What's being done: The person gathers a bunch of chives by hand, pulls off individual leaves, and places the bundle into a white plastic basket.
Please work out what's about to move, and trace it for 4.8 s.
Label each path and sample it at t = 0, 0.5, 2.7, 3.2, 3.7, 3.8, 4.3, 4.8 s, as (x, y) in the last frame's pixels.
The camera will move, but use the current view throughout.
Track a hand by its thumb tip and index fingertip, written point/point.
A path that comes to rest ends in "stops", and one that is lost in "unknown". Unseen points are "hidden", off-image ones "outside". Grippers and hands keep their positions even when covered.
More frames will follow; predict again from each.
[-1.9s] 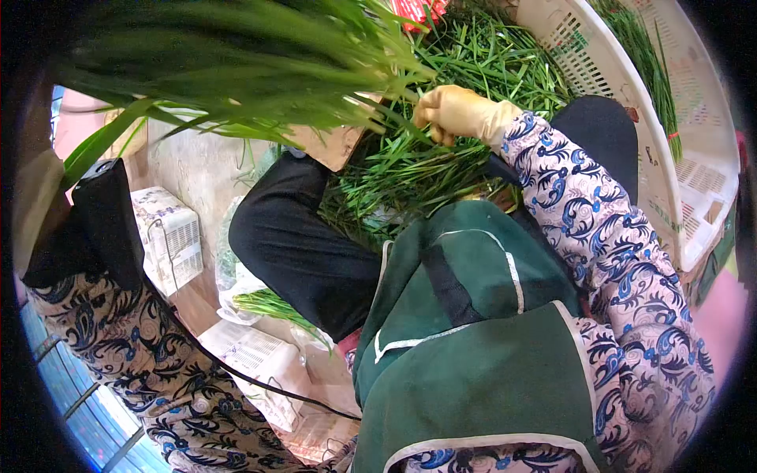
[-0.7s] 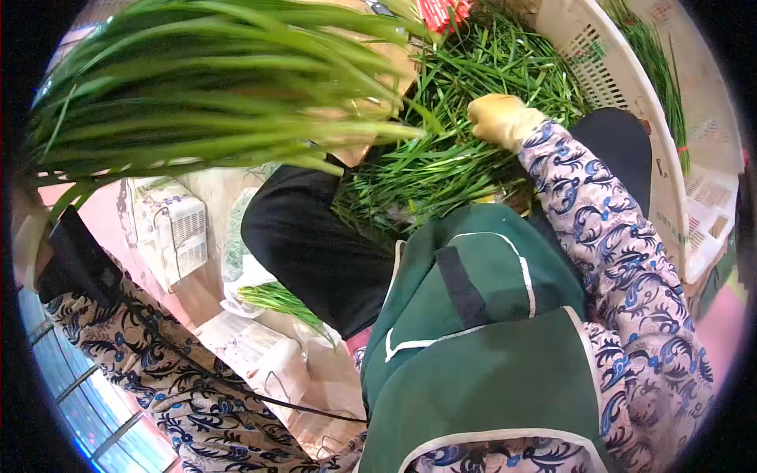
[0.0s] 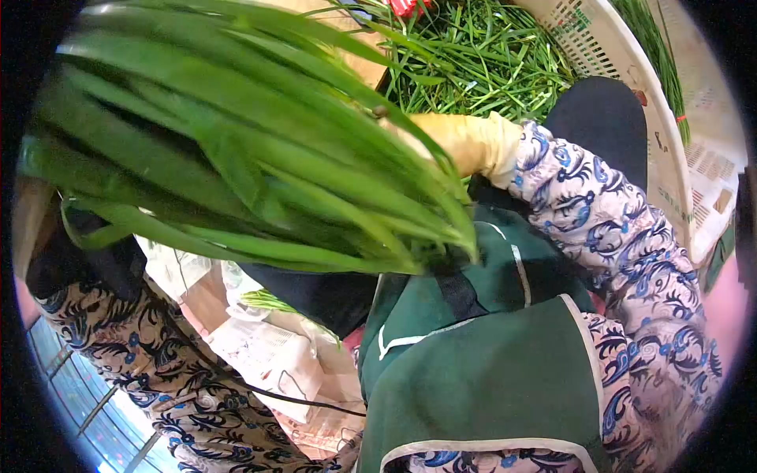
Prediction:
bunch of green chives: (231, 140) (256, 139) (242, 146) (248, 143) (240, 138) (239, 134) (243, 130) (245, 133)
right hand: (379, 187)/(352, 176) (395, 195)/(389, 194) (388, 182)/(367, 168) (382, 176)/(363, 163) (382, 179)/(357, 164) (382, 174)/(358, 159) (382, 152)/(364, 137) (392, 145)/(377, 135)

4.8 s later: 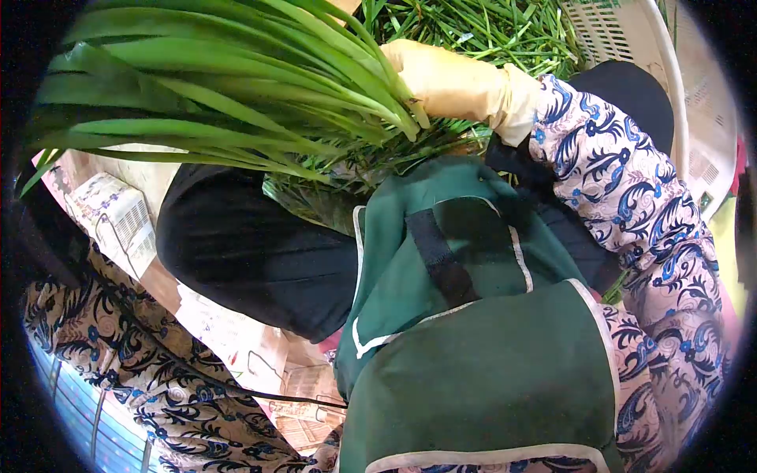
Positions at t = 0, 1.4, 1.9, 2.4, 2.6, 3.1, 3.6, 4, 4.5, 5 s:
bunch of green chives: (219, 80) (233, 46) (271, 1) outside outside outside outside (109, 112) (121, 150) (137, 162)
right hand: (361, 112)/(341, 103) (386, 8)/(350, 8) (440, 56)/(427, 35) (346, 56)/outside (364, 20)/outside (355, 45)/outside (382, 77)/(342, 47) (418, 41)/(408, 23) outside (346, 118)/(325, 76)

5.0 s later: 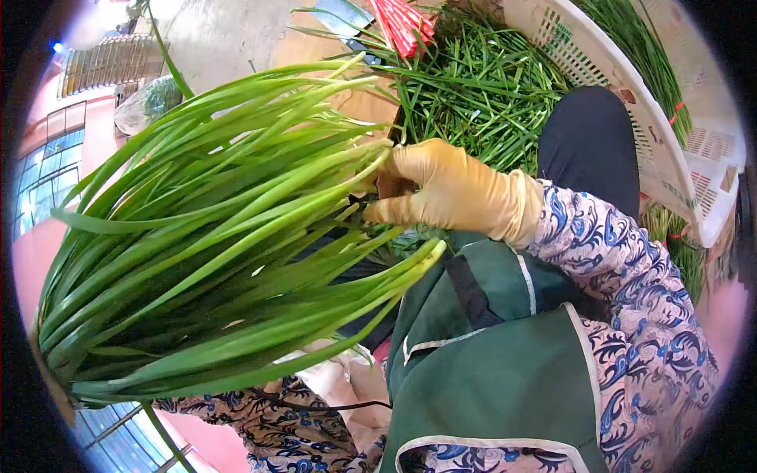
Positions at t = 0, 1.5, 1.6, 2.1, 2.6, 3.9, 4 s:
bunch of green chives: (213, 242) (273, 143) (256, 147) (231, 239) (226, 241) (265, 211) (279, 207)
right hand: (374, 221)/(356, 181) (404, 113)/(393, 122) (394, 136)/(385, 139) (401, 164)/(388, 159) (400, 171)/(394, 198) (302, 113)/(298, 148) (298, 108)/(295, 141)

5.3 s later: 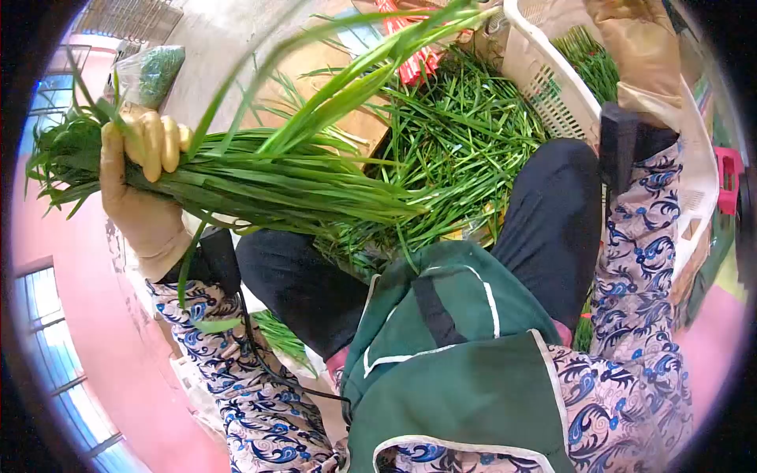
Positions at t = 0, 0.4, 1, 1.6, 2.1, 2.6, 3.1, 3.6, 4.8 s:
bunch of green chives: (237, 175) (257, 153) (281, 130) (275, 153) (267, 158) (275, 152) (275, 151) (279, 154) (298, 160)

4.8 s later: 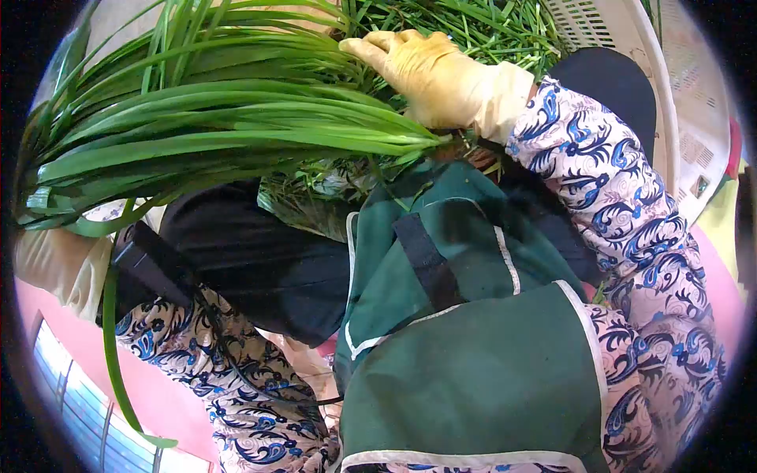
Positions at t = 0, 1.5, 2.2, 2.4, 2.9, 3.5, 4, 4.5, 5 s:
bunch of green chives: (213, 118) (332, 54) (455, 14) outside outside (409, 32) (343, 23) (344, 5) (332, 22)

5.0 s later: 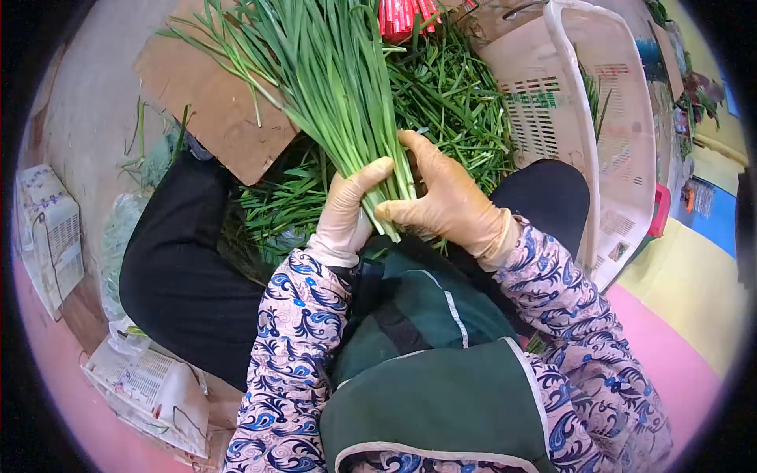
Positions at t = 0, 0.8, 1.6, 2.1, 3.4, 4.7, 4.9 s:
left hand: (380, 160)/(394, 140) (350, 147)/(394, 123) (342, 141)/(382, 105) (356, 139)/(392, 115) (335, 139)/(373, 124) (334, 129)/(380, 116) (339, 127)/(379, 116)
right hand: (384, 205)/(394, 137) (406, 168)/(413, 170) (468, 163)/(457, 151) (401, 171)/(417, 131) (404, 148)/(392, 159) (485, 124)/(489, 131) (438, 161)/(450, 146)

